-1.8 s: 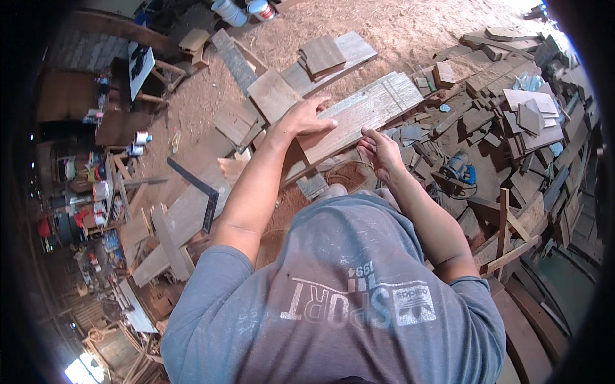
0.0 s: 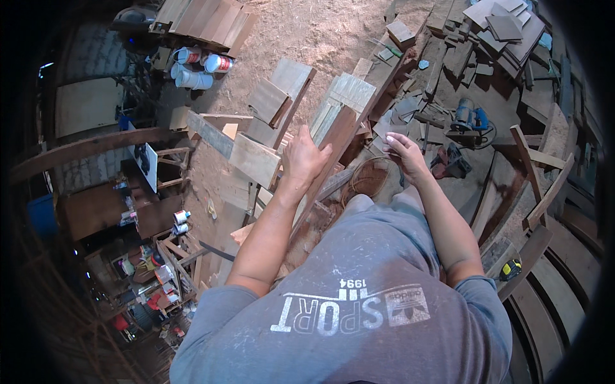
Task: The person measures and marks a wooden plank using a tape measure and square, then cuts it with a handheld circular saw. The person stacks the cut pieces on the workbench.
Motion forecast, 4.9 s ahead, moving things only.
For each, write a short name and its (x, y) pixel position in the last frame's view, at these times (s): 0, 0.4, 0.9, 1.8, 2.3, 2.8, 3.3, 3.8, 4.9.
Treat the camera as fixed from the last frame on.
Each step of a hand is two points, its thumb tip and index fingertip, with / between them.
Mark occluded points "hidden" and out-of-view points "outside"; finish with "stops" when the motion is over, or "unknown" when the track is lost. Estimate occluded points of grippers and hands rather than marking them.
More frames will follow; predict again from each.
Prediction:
pair of short wooden planks: (329, 137) (329, 137) (328, 131) (339, 120) (334, 123) stops
yellow and blue tape measure: (510, 269) (510, 269) (510, 269) (510, 269) (510, 269) (510, 269) (510, 269) hidden (346, 93)
left hand: (329, 146)/(308, 136) (329, 146)/(308, 135) (328, 130)/(331, 117) (336, 128)/(318, 115) (312, 141)/(299, 129) (311, 142)/(312, 144) (337, 183)/(334, 182) (367, 205)/(364, 200) (315, 157)/(311, 161)
right hand: (390, 139)/(386, 135) (378, 145)/(376, 145) (347, 136)/(350, 128) (348, 127)/(351, 130) (431, 171)/(432, 170) (489, 301)/(488, 301) (514, 283)/(517, 289) (528, 242)/(540, 260) (355, 92)/(343, 88)

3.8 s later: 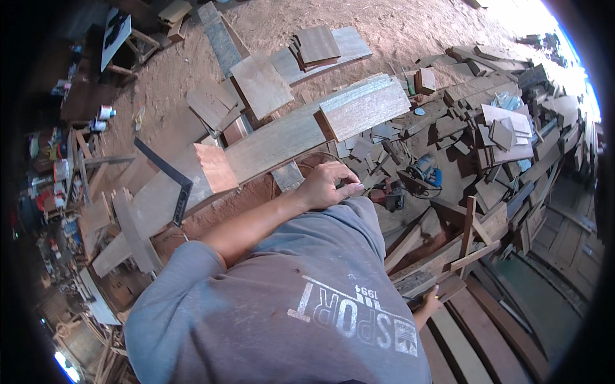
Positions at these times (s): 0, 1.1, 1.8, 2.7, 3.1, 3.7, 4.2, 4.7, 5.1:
dark marking pen: hidden hidden hidden (421, 99) (395, 107) (396, 116) (395, 117) (397, 118) (422, 118)
left hand: (361, 189)/(357, 183) (322, 120)/(313, 121) (333, 117)/(318, 122) stops
right hand: (437, 283)/(440, 301) (402, 98)/(393, 87) (402, 99)/(394, 84) (405, 97)/(405, 80) (391, 91)/(373, 106) (367, 116)/(372, 112) (367, 116)/(372, 112) (367, 116)/(372, 113) (401, 97)/(400, 85)

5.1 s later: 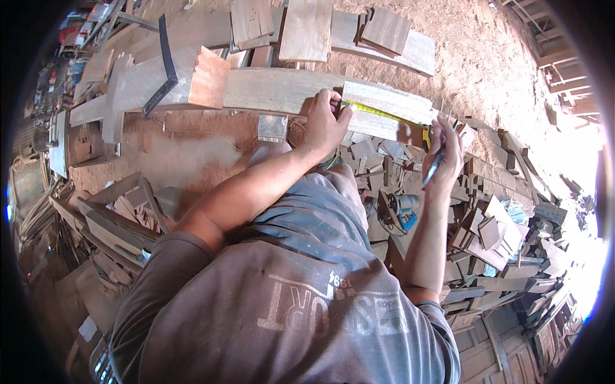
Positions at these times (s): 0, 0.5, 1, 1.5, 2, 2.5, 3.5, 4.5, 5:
yellow and blue tape measure: (433, 138) (430, 130) (411, 196) hidden hidden hidden hidden hidden hidden
black metal try square: (172, 80) (172, 80) (172, 80) (172, 80) (178, 79) (227, 65) (370, 121) (374, 108) (374, 114)
dark marking pen: (434, 165) (429, 149) (402, 211) (405, 238) (407, 262) (384, 200) (379, 202) (408, 114) (395, 138)
left hand: (351, 108)/(336, 99) (352, 108)/(335, 83) (354, 107)/(342, 83) (333, 121)/(328, 97) (177, 90)/(170, 77) (232, 91)/(227, 66) (348, 145)/(367, 141) stops
right hand: (430, 132)/(437, 121) (421, 135)/(429, 110) (401, 189)/(429, 189) (329, 304)/(332, 310) (417, 245)/(429, 247) (391, 171)/(402, 163) (385, 181)/(390, 174) (397, 103)/(396, 97) (385, 130)/(386, 125)

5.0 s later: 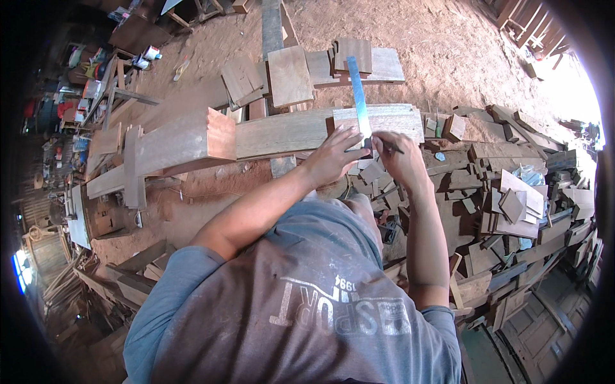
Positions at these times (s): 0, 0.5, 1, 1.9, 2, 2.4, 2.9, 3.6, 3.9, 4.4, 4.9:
pair of short wooden planks: (377, 124) (377, 124) (377, 124) (377, 124) (377, 124) (378, 129) (401, 127) (426, 125) (429, 127) (401, 116) (396, 100)
black metal try square: (365, 131) (354, 132) (186, 115) (176, 146) stops
dark marking pen: (389, 145) (382, 199) (275, 128) (193, 122) (196, 127) stops
left hand: (356, 164)/(368, 152) (345, 153)/(352, 140) (190, 130)/(182, 119) (205, 141)/(196, 133) (259, 143)/(252, 130) (343, 126)/(339, 127) (372, 126)/(363, 123) (393, 149)/(400, 118) (391, 148)/(399, 118) (359, 140)/(369, 109) (360, 139)/(368, 97)
right hand: (377, 140)/(378, 136) (366, 185)/(365, 176) (259, 152)/(269, 149) (296, 148)/(303, 146) (343, 155)/(339, 159) (407, 144)/(398, 145) (423, 138)/(419, 142) (445, 136)/(438, 138) (444, 137)/(437, 138) (403, 178)/(395, 178) (373, 213)/(379, 214)

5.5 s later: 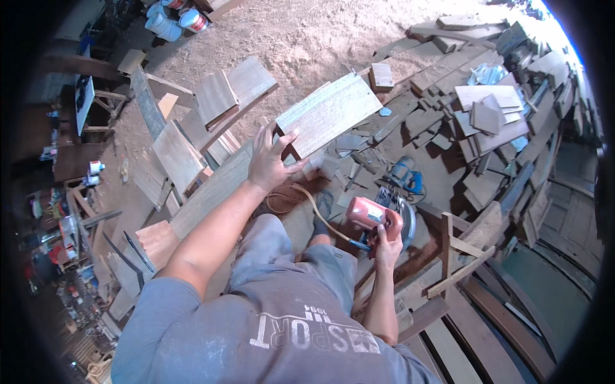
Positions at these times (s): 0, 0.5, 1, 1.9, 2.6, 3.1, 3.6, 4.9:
pair of short wooden planks: (329, 115) (334, 110) (336, 103) (335, 100) (339, 89) stops
red handheld circular saw: (382, 219) (364, 207) (345, 184) (345, 181) (348, 178) (345, 177) (342, 176) (332, 168)
left hand: (306, 162)/(295, 131) (314, 153)/(304, 124) (313, 153)/(307, 122) (307, 139)/(297, 118) (298, 114)/(293, 105) (296, 115)/(293, 106) stops
right hand: (384, 224)/(388, 217) (371, 224)/(378, 211) (352, 192)/(355, 179) (353, 192)/(357, 179) (358, 191)/(362, 188) (353, 187)/(354, 172) (352, 183)/(354, 182) (345, 173)/(346, 178)

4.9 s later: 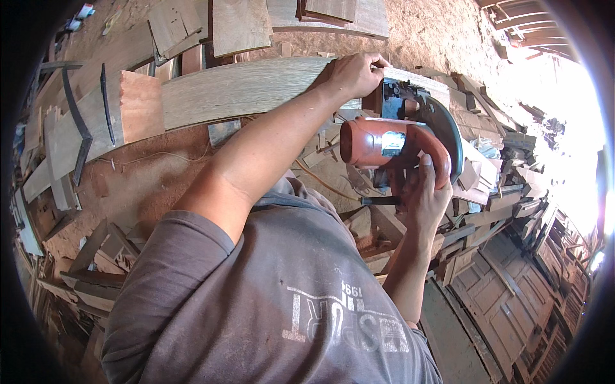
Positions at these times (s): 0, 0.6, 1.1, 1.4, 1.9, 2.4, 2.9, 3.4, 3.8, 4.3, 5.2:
red handheld circular saw: (402, 140) (403, 137) (403, 133) (403, 130) (404, 123) (404, 117) (405, 111) (405, 106) (404, 100) (406, 89) (440, 146)
left hand: (384, 71)/(386, 68) (385, 68)/(387, 66) (386, 63)/(386, 66) (385, 59)/(384, 65) (388, 54)/(385, 69) (388, 47)/(384, 68) (386, 40)/(382, 67) (386, 41)/(383, 67) (387, 40)/(381, 67) (388, 41)/(382, 65) (379, 48)/(375, 44)
right hand: (428, 155)/(418, 157) (428, 151)/(420, 149) (429, 147)/(419, 152) (429, 143)/(421, 141) (429, 138)/(420, 142) (430, 130)/(420, 135) (432, 125)/(422, 135) (433, 117)/(424, 131) (433, 111)/(423, 124) (433, 97)/(422, 103) (462, 169)/(463, 153)

